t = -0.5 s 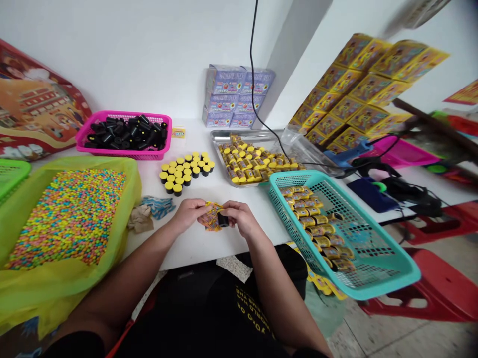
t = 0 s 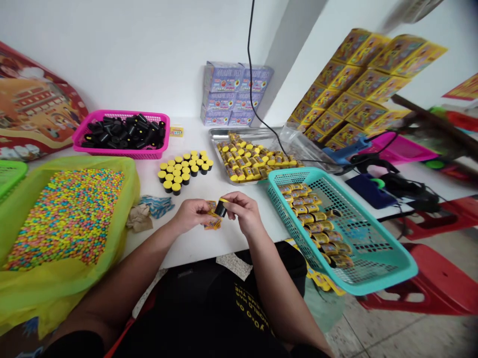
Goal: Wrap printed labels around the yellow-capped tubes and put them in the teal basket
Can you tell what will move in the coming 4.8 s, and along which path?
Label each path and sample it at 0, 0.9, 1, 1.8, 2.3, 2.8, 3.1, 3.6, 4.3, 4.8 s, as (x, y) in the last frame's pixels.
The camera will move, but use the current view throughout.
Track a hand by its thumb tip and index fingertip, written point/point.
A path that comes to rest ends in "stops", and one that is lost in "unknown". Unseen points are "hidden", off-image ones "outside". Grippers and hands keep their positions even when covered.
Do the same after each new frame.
black tube with yellow cap: (222, 207) (217, 204) (217, 204) (213, 208) (213, 208) (212, 208) (214, 208) (214, 208) (211, 207) (210, 205)
left hand: (218, 219)/(207, 217) (217, 214)/(212, 214) (217, 213)/(212, 214) (217, 215)/(211, 211) (217, 216)/(208, 213) (210, 207)/(211, 207) (210, 206)/(214, 208) (210, 204)/(212, 209) (205, 195)/(207, 205) (204, 197)/(199, 202)
right hand: (225, 203)/(223, 199) (217, 201)/(222, 201) (217, 201)/(221, 202) (210, 205)/(218, 206) (214, 204)/(214, 203) (211, 209)/(210, 201) (211, 212)/(213, 202) (211, 208)/(216, 203) (208, 212)/(215, 210) (207, 211)/(211, 203)

